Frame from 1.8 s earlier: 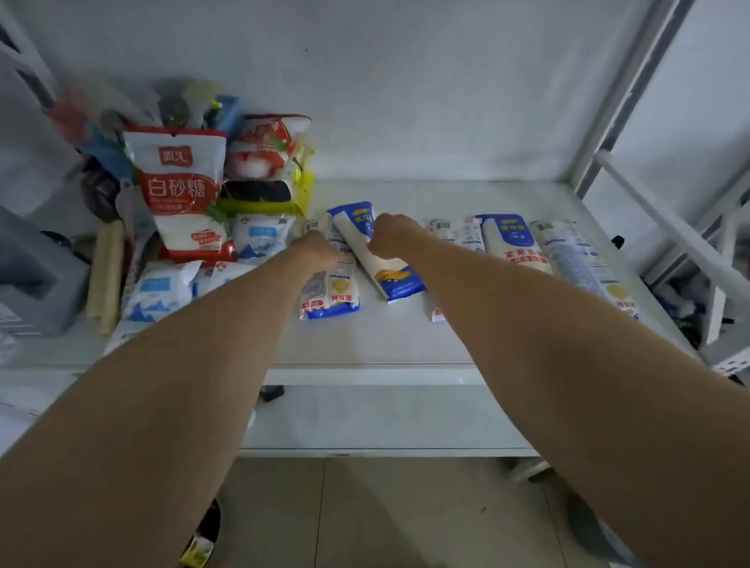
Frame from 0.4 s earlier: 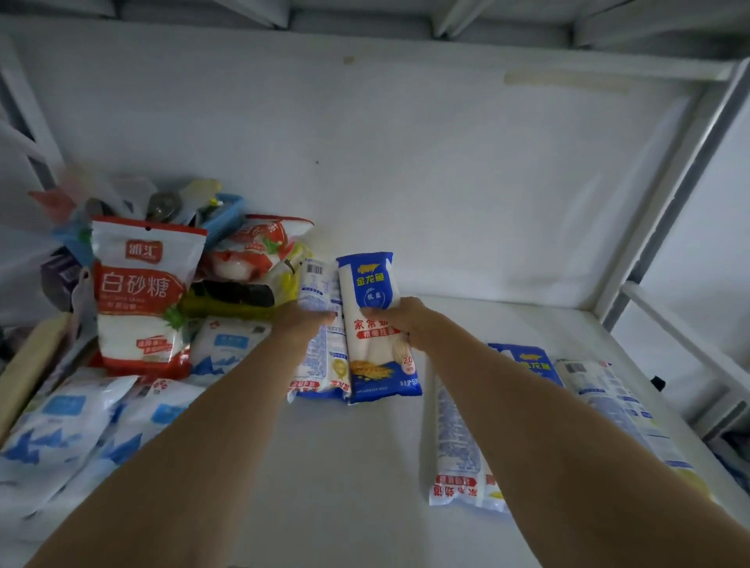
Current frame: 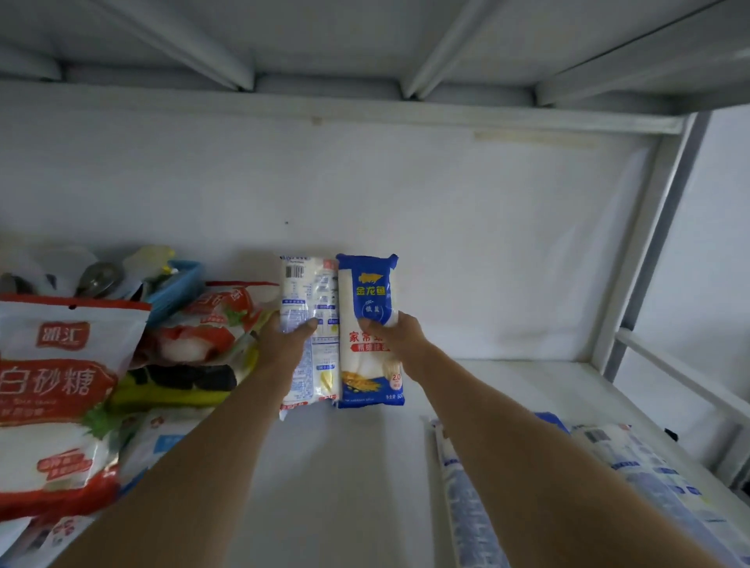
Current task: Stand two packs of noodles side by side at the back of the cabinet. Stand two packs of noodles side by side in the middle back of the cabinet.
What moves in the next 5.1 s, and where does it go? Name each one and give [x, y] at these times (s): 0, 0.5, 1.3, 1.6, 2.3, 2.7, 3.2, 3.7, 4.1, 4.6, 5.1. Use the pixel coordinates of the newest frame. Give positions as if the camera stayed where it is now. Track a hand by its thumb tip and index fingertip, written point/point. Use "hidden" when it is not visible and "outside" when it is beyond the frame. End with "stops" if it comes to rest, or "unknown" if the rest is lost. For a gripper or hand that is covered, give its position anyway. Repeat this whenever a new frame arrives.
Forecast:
blue and white noodle pack: [309, 331] [312, 310] [311, 316] stops
blue and white noodle pack: [369, 331] [367, 309] stops
blue and white noodle pack: [469, 504] [469, 504] [469, 504] [469, 504] [521, 516] [483, 429] [456, 356] [428, 309] [431, 318] stops
blue and white noodle pack: [553, 423] [553, 423] [553, 423] [561, 440] [582, 485] [526, 406] [507, 345] [500, 325] [490, 321] stops
left hand: [319, 322]/[308, 315] [313, 307]/[320, 296] [310, 308]/[303, 303] [348, 333]/[339, 312] [500, 474]/[456, 471] [480, 401]/[454, 395] [457, 332]/[439, 336] [430, 291]/[412, 297] [430, 305]/[414, 305] [453, 322]/[431, 309] [602, 444]/[593, 454]
right hand: [359, 321]/[368, 322] [359, 303]/[367, 303] [363, 307]/[376, 309] [404, 319]/[416, 314] [565, 455]/[575, 438] [504, 382]/[527, 389] [502, 324]/[506, 332] [500, 307]/[504, 310] [493, 303]/[494, 310] [516, 314]/[537, 313] [633, 411]/[654, 432]

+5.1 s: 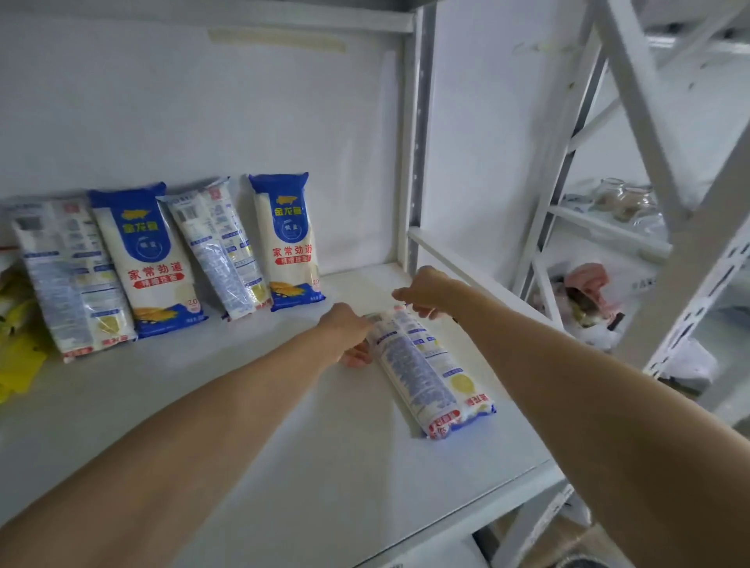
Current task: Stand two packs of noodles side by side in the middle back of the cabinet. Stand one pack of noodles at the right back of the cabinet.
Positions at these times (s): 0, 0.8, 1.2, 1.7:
blue and white noodle pack: [427, 370] [389, 315] [357, 238] [351, 239]
left hand: [371, 325]/[363, 336] [379, 285]/[363, 298] [343, 230]/[336, 222] [337, 227]/[335, 223]
right hand: [393, 293]/[411, 305] [380, 284]/[390, 299] [372, 223]/[365, 229] [366, 231]/[360, 228]

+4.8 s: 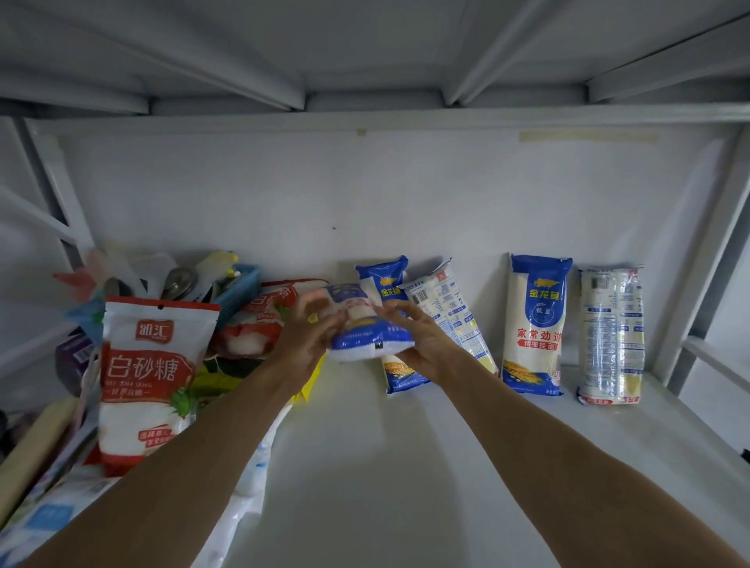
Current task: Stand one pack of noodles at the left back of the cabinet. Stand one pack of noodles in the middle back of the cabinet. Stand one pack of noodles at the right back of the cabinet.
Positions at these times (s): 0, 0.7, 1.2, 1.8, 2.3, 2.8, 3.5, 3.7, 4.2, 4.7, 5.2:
blue and white noodle pack: [361, 322] [347, 324] stops
blue and white noodle pack: [450, 321] [450, 321] [450, 321] [450, 321] [446, 328] [469, 325] [474, 327] stops
left hand: [350, 312]/[339, 298] [343, 327]/[337, 301] [340, 317]/[330, 300] [353, 324]/[334, 296] [443, 343]/[452, 350] [428, 319]/[452, 333] [455, 313]/[447, 306] [456, 312]/[450, 307] [469, 305]/[457, 286] [590, 349]/[606, 354] [600, 333]/[612, 347]
right hand: [378, 310]/[380, 305] [364, 343]/[359, 320] [361, 326]/[357, 306] [401, 312]/[396, 307] [464, 319]/[460, 327] [486, 295]/[473, 332] [481, 311]/[484, 310] [485, 307]/[484, 303] [513, 304]/[502, 297] [671, 332]/[653, 340] [655, 325]/[634, 349]

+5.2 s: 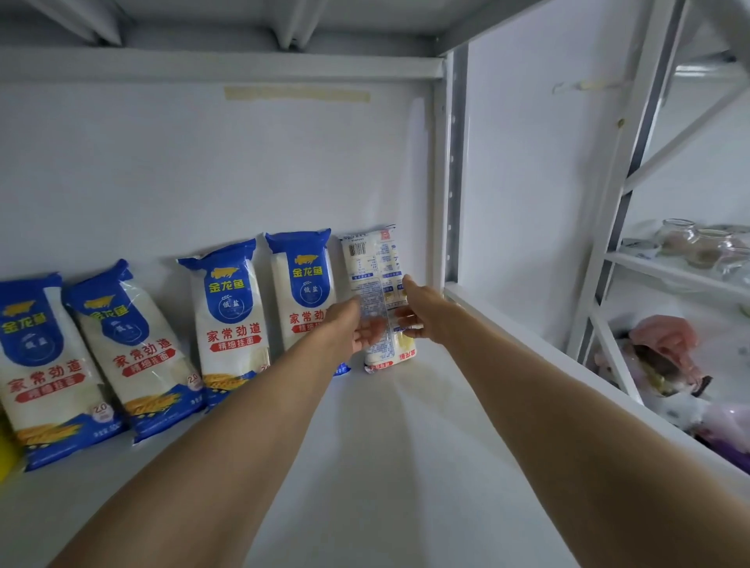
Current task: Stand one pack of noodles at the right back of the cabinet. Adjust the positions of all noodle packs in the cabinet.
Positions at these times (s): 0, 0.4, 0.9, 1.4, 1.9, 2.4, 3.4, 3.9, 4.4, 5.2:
blue and white noodle pack: [135, 349] [135, 349] [135, 349] [135, 349] [135, 349] [135, 349] [135, 349] [118, 350] [145, 335] [138, 341]
blue and white noodle pack: [230, 323] [230, 323] [230, 323] [230, 323] [230, 323] [230, 323] [148, 333] [195, 328] stops
blue and white noodle pack: [307, 302] [307, 302] [307, 302] [307, 302] [307, 302] [302, 302] [269, 310] stops
blue and white noodle pack: [379, 299] [390, 299] [394, 306] [376, 293] [372, 292] [350, 297] stops
left hand: [364, 298]/[377, 309] [357, 299]/[377, 309] [389, 293]/[357, 283] [374, 290]/[358, 278] [369, 332]/[356, 327] [315, 328]/[297, 309] [151, 381]/[143, 359] [119, 396]/[114, 387] [136, 377]/[137, 363] [43, 426]/[22, 402]
right hand: [407, 279]/[394, 306] [428, 286]/[408, 301] [402, 281]/[411, 286] [395, 282]/[396, 274] [397, 311]/[392, 314] [358, 311]/[356, 319] [191, 369]/[199, 350] [131, 358]/[159, 350] [157, 359]/[177, 350] [139, 377]/[141, 360]

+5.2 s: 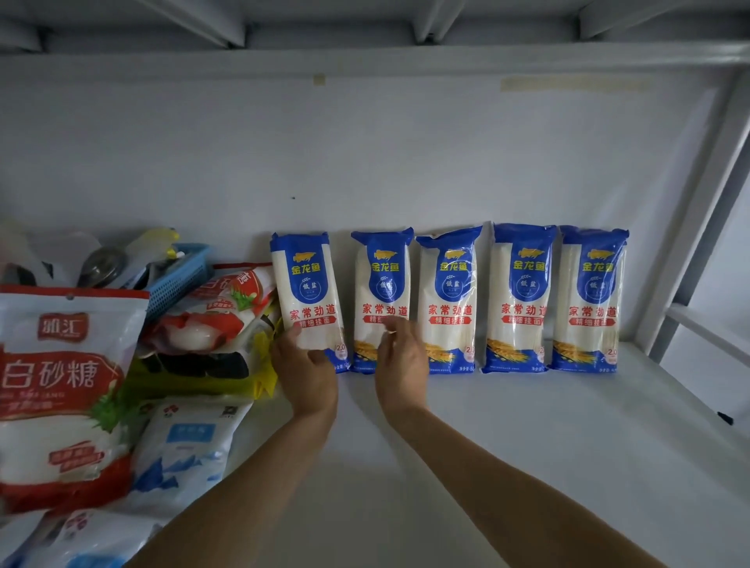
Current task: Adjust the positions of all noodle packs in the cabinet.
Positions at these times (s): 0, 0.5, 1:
left hand: [314, 351]/[300, 328] [317, 334]/[304, 310] [314, 340]/[304, 319]
right hand: [388, 331]/[387, 317] [313, 343]/[330, 323] [327, 340]/[336, 327]

